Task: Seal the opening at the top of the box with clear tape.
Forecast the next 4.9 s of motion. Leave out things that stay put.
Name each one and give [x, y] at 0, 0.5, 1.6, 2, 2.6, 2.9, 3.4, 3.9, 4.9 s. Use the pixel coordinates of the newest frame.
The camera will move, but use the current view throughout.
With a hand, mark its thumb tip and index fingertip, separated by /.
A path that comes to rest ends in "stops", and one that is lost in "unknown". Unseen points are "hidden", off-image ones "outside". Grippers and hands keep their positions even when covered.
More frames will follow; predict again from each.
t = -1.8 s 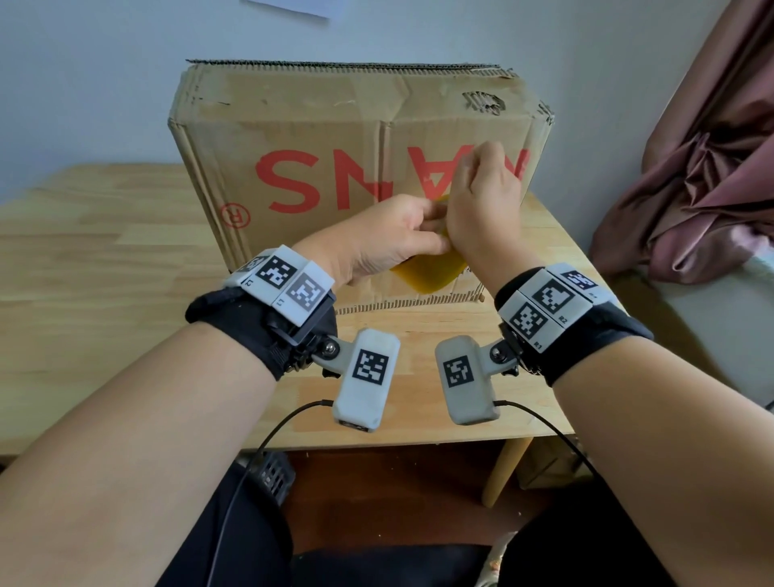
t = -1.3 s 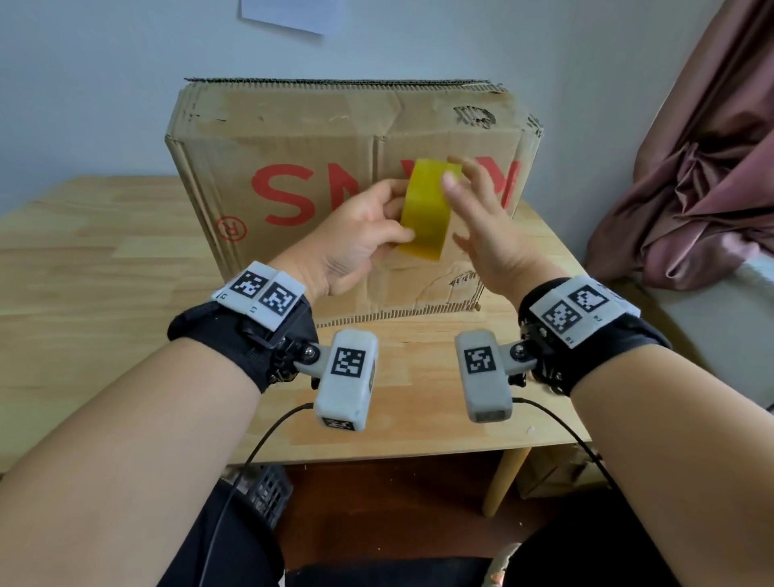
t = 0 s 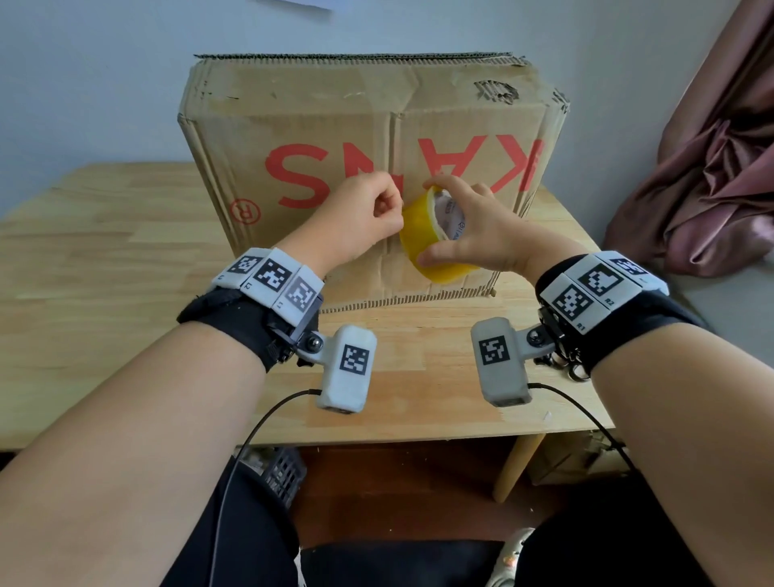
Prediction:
yellowish roll of clear tape: [438, 235] [438, 235] [386, 60] outside [369, 37] [408, 52] [414, 51] [384, 61] [358, 45]
cardboard box with red lettering: [373, 179] [373, 179] [373, 179] [373, 179] [386, 167] [423, 178] [439, 187] [437, 196] [435, 192]
left hand: [397, 212]/[396, 215] [406, 212]/[409, 211] outside outside [287, 87]/[289, 85] [335, 103]/[318, 82] [362, 102]/[331, 93] [327, 101]/[321, 91] [262, 62]/[264, 65]
right hand: [416, 258]/[427, 180] [416, 257]/[423, 179] outside outside outside [355, 3]/[363, 13] outside/[369, 10] [325, 12]/[328, 23] outside/[335, 3]

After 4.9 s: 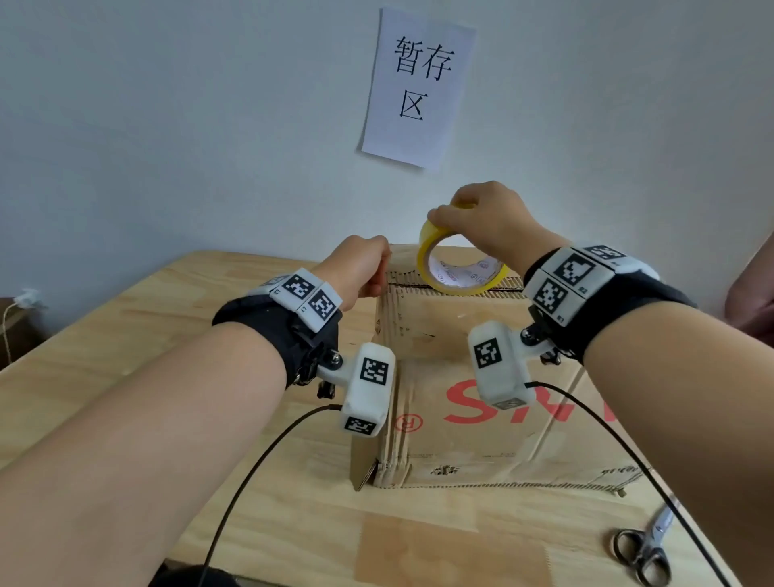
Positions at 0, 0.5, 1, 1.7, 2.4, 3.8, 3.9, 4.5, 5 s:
yellowish roll of clear tape: [462, 257] [430, 254] [468, 253] [438, 253] [434, 256] [441, 256] stops
left hand: [383, 256]/[387, 264] [346, 274]/[350, 277] [381, 243]/[379, 258] [364, 267]/[364, 267] [353, 287]/[355, 283] [377, 289]/[379, 294] [380, 283]/[385, 307] [402, 293]/[382, 316] [404, 289]/[402, 291]
right hand: [432, 211]/[448, 225] [389, 227]/[411, 228] [434, 211]/[445, 217] [401, 228]/[427, 214] [387, 241]/[413, 217] [388, 231]/[416, 217] [394, 227]/[416, 216] [401, 230]/[419, 217] [409, 227]/[415, 219]

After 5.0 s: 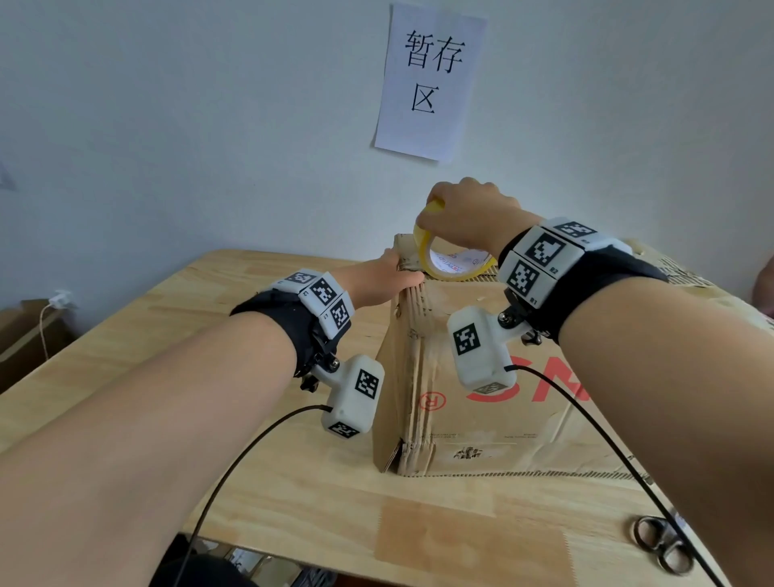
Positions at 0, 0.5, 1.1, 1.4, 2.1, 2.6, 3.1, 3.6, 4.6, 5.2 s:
yellowish roll of clear tape: [455, 244] [455, 233] [514, 237] [511, 238] [505, 242] [505, 237] [485, 228] [431, 227] [467, 236] [472, 238]
left hand: [419, 276]/[417, 279] [437, 278]/[423, 248] [430, 279]/[412, 247] [434, 278]/[422, 246] [446, 286]/[418, 279] [470, 292]/[422, 261] [440, 286]/[406, 252] [383, 275]/[360, 265] [437, 290]/[394, 257] [395, 267]/[370, 290]
right hand: [423, 216]/[429, 208] [422, 191]/[453, 203] [471, 226]/[512, 209] [471, 222]/[506, 211] [464, 231]/[499, 214] [470, 213]/[500, 190] [483, 190]/[508, 196] [421, 192]/[450, 198] [434, 203]/[453, 192] [445, 209]/[460, 201]

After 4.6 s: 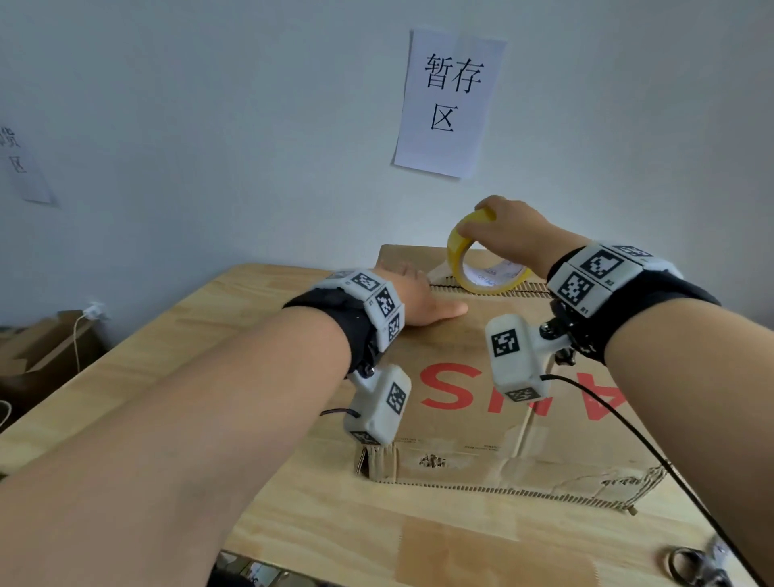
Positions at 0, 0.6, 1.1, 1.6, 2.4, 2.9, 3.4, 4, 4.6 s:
yellowish roll of clear tape: [489, 254] [493, 256] [492, 254] [494, 255] [492, 256] [498, 249] [521, 254] stops
left hand: [459, 308]/[416, 274] [417, 284]/[392, 307] [415, 281]/[402, 297] [397, 277]/[408, 287] [420, 281]/[410, 287] [437, 294]/[416, 274] [450, 298]/[437, 277] [448, 302]/[426, 305] [445, 285]/[424, 307]
right hand: [456, 222]/[475, 211] [467, 228]/[482, 219] [464, 226]/[483, 215] [465, 228]/[484, 216] [459, 234]/[479, 218] [471, 217]/[504, 216] [488, 217]/[518, 206] [489, 235]/[512, 210] [490, 235]/[514, 207]

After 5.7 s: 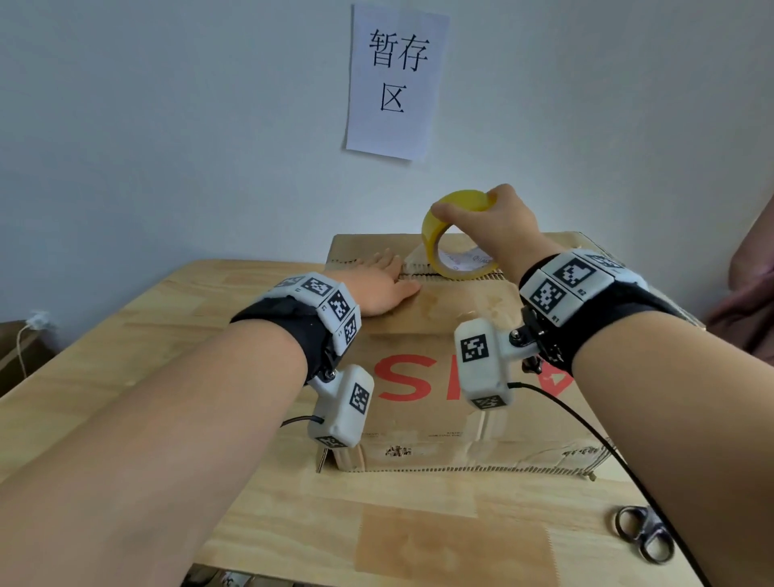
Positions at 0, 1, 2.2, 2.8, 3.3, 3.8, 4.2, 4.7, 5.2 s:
yellowish roll of clear tape: [463, 235] [483, 241] [486, 232] [486, 232] [400, 235] [444, 229] [473, 239] [468, 241] [475, 241]
left hand: [413, 281]/[395, 256] [436, 286]/[420, 276] [444, 279]/[430, 260] [384, 275]/[366, 259] [382, 277]/[366, 253] [380, 280]/[360, 253] [395, 283]/[375, 256] [403, 277]/[388, 278] [394, 281]/[379, 268]
right hand: [437, 202]/[481, 200] [456, 218]/[473, 196] [515, 238]/[563, 225] [454, 244]/[510, 228] [338, 210]/[396, 190] [405, 204]/[454, 186] [433, 226]/[480, 198] [433, 220]/[473, 198] [437, 217]/[481, 200]

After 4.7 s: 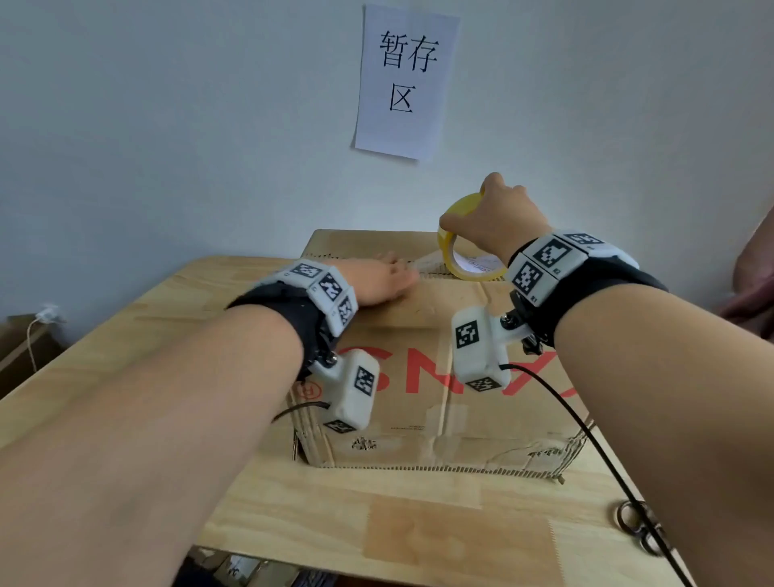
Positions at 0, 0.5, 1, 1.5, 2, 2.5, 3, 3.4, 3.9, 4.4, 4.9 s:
yellowish roll of clear tape: [476, 238] [484, 239] [483, 235] [482, 232] [507, 238] [506, 239] [508, 238] [503, 223] [537, 237] stops
left hand: [413, 273]/[398, 274] [405, 276]/[390, 264] [422, 278]/[411, 270] [430, 284]/[411, 258] [461, 290]/[430, 265] [380, 267]/[355, 290] [449, 278]/[440, 273] [452, 281]/[440, 262] [498, 291]/[465, 270] [427, 266]/[406, 287] [473, 276]/[467, 275]
right hand: [444, 217]/[483, 197] [448, 214]/[491, 199] [467, 192]/[503, 201] [462, 195]/[492, 197] [478, 205]/[510, 195] [478, 210]/[509, 197] [479, 208]/[524, 188] [471, 206]/[522, 185] [499, 224]/[548, 195] [500, 228]/[550, 195] [561, 222]/[567, 219]

